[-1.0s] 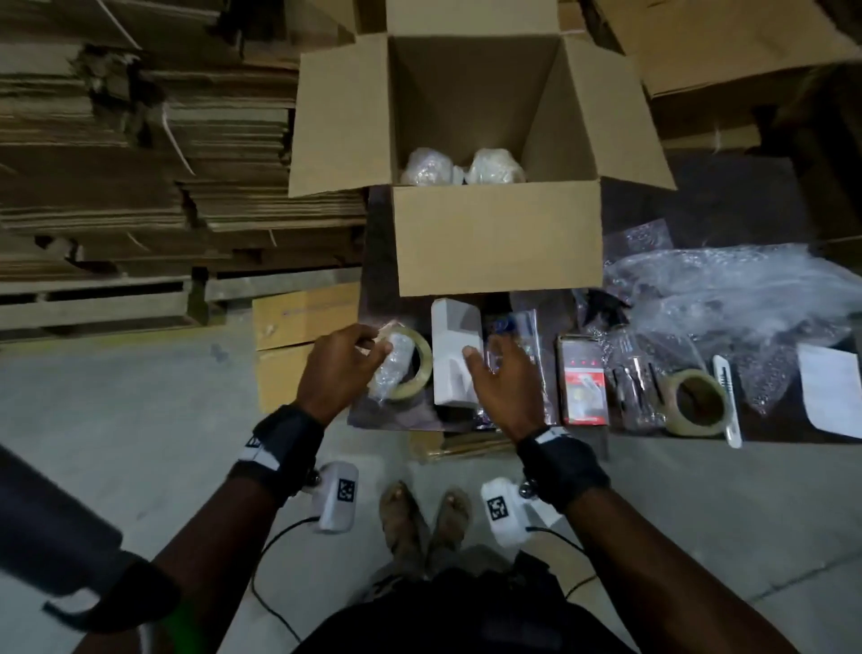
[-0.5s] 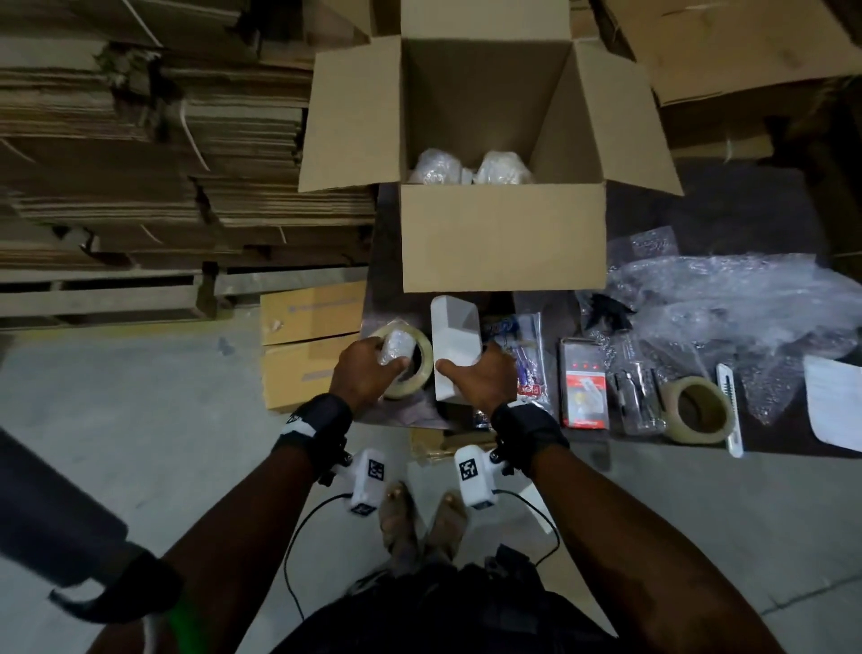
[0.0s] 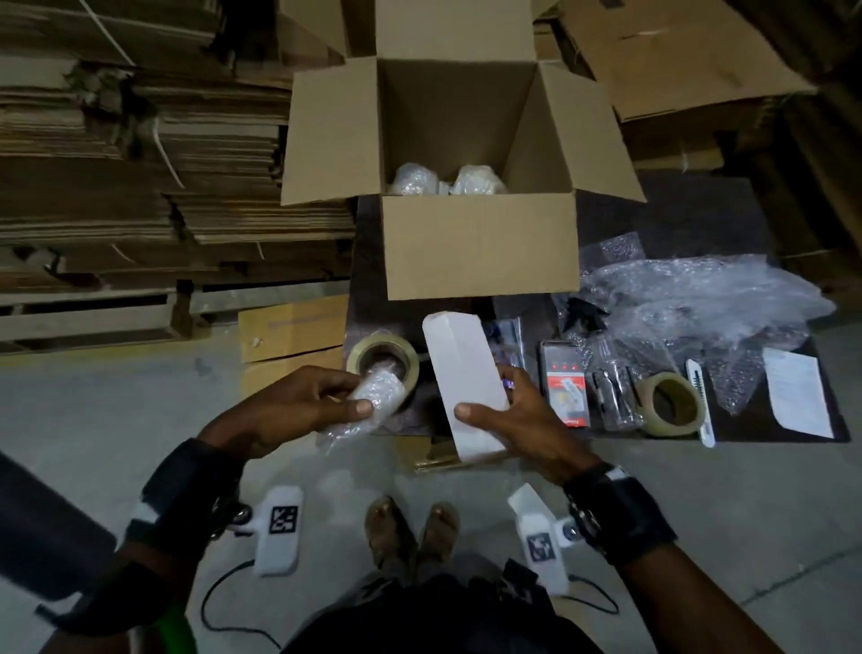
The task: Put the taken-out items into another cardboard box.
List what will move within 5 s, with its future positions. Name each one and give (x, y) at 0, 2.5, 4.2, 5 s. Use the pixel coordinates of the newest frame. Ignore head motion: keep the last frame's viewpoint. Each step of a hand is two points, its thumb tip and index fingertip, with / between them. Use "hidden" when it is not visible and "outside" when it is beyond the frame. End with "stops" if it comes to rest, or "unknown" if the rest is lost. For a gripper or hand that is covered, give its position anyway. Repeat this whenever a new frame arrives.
small bubble-wrapped white item: (366, 406) (396, 115) hidden hidden
long white box: (466, 384) (475, 193) (486, 192) (486, 192)
left hand: (371, 405)/(382, 393) (396, 87)/(403, 94) (434, 218)/(416, 222) (520, 201)/(514, 207)
right hand: (456, 411)/(482, 371) (484, 201)/(490, 208) (548, 168)/(562, 146) (599, 204)/(607, 188)

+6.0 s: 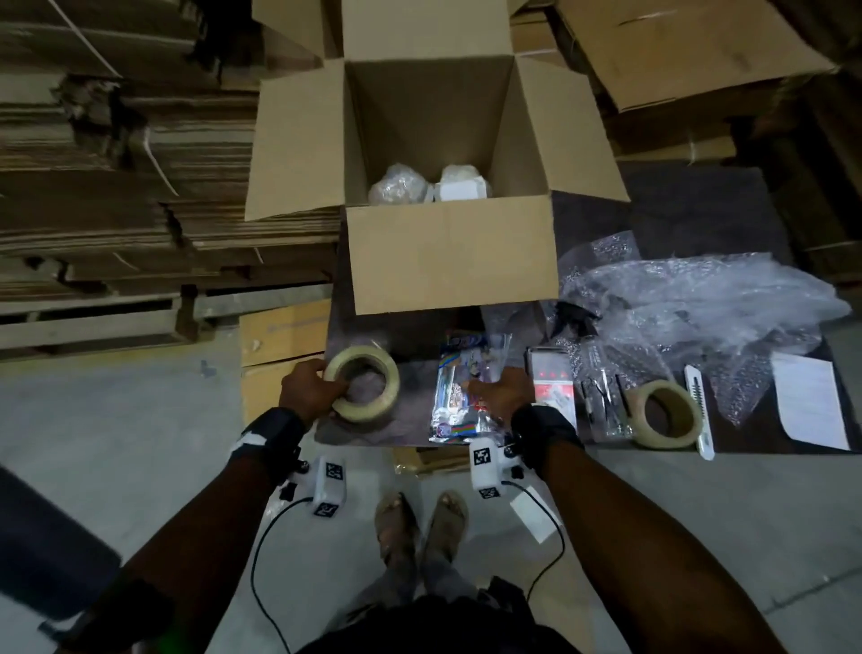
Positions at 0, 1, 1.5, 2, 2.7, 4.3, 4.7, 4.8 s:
clear tape roll: (361, 383) (351, 163) (327, 168) (318, 159) (358, 165) (421, 229) (413, 213) (413, 213)
shiny packet of pens: (469, 387) (510, 133) (416, 158) (411, 168) (434, 165) stops
left hand: (354, 384)/(340, 379) (322, 143)/(327, 143) (302, 142)/(304, 126) (305, 126)/(309, 131) (338, 150)/(341, 138) (424, 210)/(425, 213) (459, 137)/(458, 134) (468, 131)/(466, 128)
right hand: (463, 383)/(485, 389) (520, 114)/(511, 121) (421, 156)/(422, 158) (409, 179)/(402, 134) (436, 132)/(429, 85) (499, 160)/(530, 124) (502, 160)/(529, 124) (517, 161)/(537, 133)

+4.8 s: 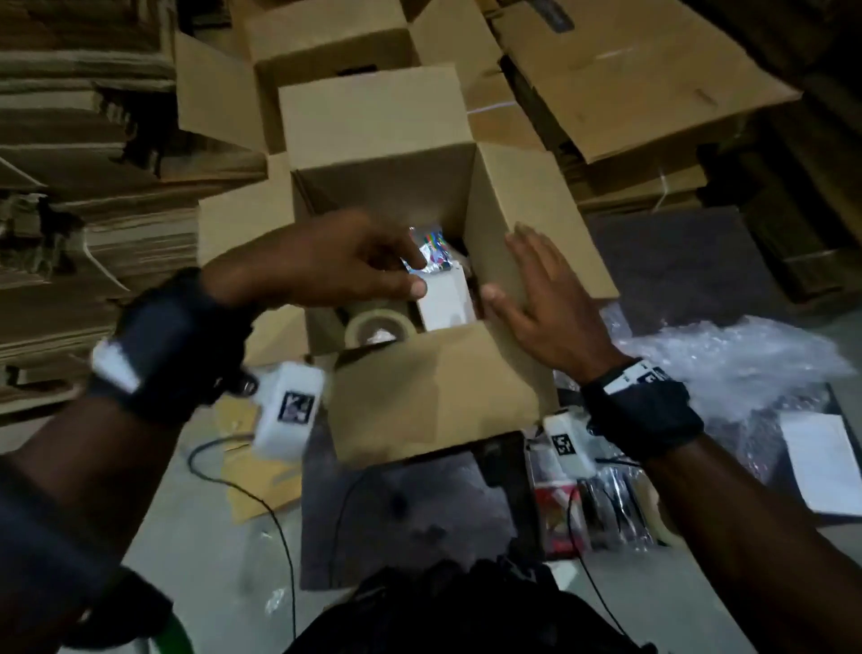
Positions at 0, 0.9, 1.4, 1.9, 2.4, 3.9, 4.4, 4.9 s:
red and grey product box: (559, 504) (557, 499) (565, 513) (579, 523) (255, 292) (306, 225) (382, 294) (369, 294)
clear spray bottle: (617, 502) (611, 484) (631, 482) (686, 414) (440, 214) (441, 319) stops
left hand: (428, 293)/(427, 273) (579, 505)/(546, 494) (572, 530)/(571, 517) (573, 547)/(550, 404) (273, 311)/(226, 216) (306, 220)/(291, 163) (372, 278)/(375, 245) (370, 284)/(363, 275)
right hand: (489, 288)/(507, 242) (611, 505)/(637, 517) (632, 534)/(644, 517) (664, 498)/(706, 440) (459, 286)/(467, 227) (417, 251)/(434, 199) (472, 280)/(499, 218) (474, 283)/(501, 215)

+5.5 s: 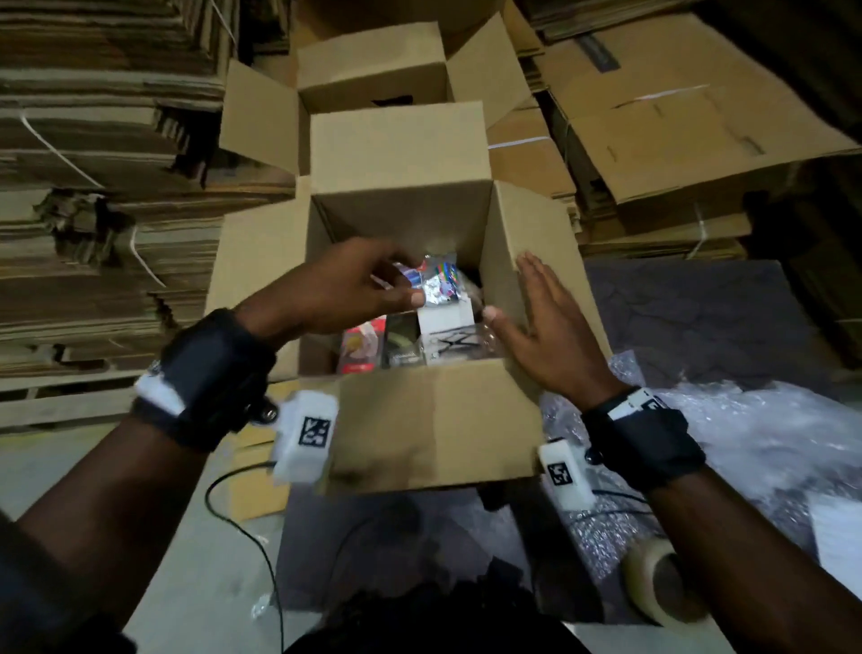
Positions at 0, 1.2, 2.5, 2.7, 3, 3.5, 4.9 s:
bunch of bubble wrap: (748, 452) (748, 452) (704, 428) (749, 391) outside (638, 156) (400, 284)
left hand: (421, 299)/(421, 274) outside (638, 433)/(630, 397) (671, 396)/(669, 369) (797, 344)/(790, 313) (488, 205)/(490, 155) (402, 331)/(415, 286)
right hand: (489, 308)/(519, 259) outside/(671, 628) (773, 444)/(784, 425) (838, 420)/(839, 403) outside (795, 222)/(847, 172) (417, 264)/(414, 208)

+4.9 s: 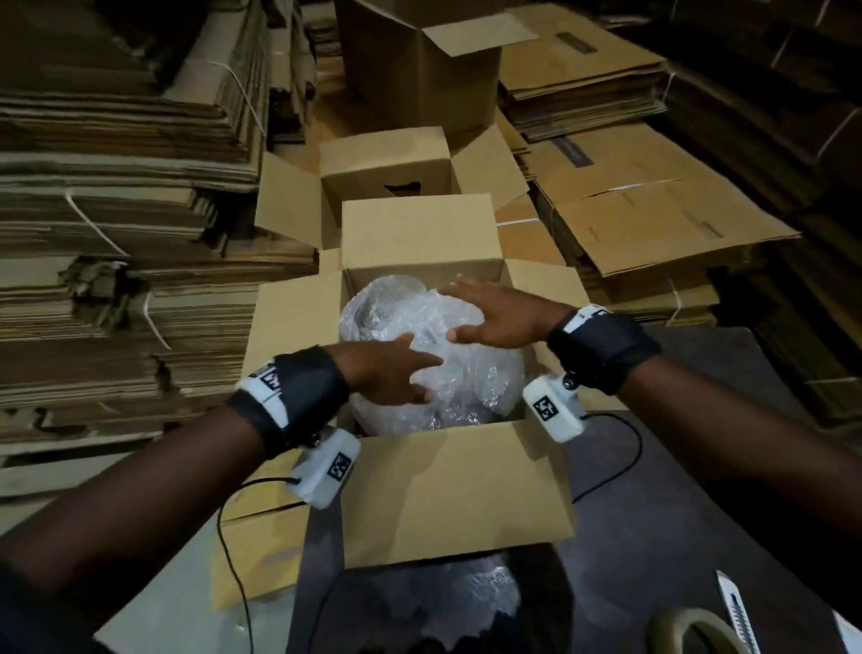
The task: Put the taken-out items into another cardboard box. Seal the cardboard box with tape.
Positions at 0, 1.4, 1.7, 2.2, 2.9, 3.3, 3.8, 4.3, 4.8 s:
brown cardboard box: (434, 378) (431, 373) (443, 368) (417, 378) (468, 439) (464, 428) (472, 436) (483, 440) (483, 440)
left hand: (435, 397)/(443, 354) (382, 347)/(353, 285) (379, 302)/(364, 267) (317, 340)/(317, 336) (305, 477)/(308, 459) (441, 523)/(428, 460) (487, 567)/(474, 486) (543, 581)/(512, 503) outside
right hand: (447, 336)/(441, 286) (487, 392)/(556, 333) (499, 410)/(528, 417) (628, 402)/(611, 416) (746, 476)/(643, 449) (523, 476)/(511, 434) (531, 511)/(526, 461) (619, 551)/(623, 486) outside

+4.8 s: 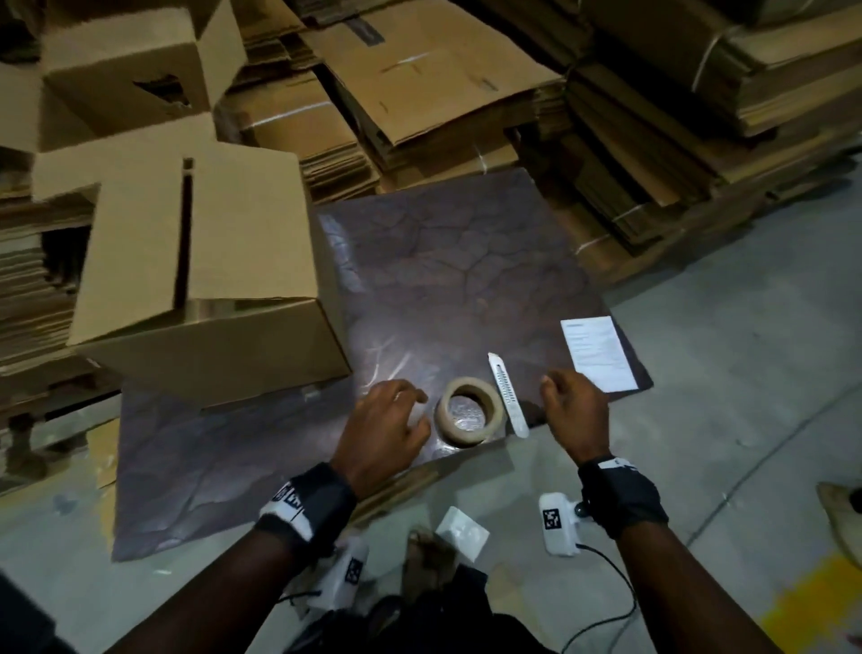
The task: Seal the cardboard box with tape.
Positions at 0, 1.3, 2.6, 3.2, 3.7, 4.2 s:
tan tape roll: (469, 411) (398, 421) (316, 378) (308, 379) (307, 397) (240, 342)
left hand: (428, 418)/(423, 404) (398, 411)/(399, 366) (257, 395)/(293, 371) (285, 388)/(313, 342) (276, 374)/(289, 368) (191, 278)/(207, 282)
right hand: (549, 383)/(545, 385) (425, 393)/(420, 372) (352, 377)/(336, 319) (353, 363)/(334, 308) (347, 364)/(320, 322) (271, 339)/(253, 342)

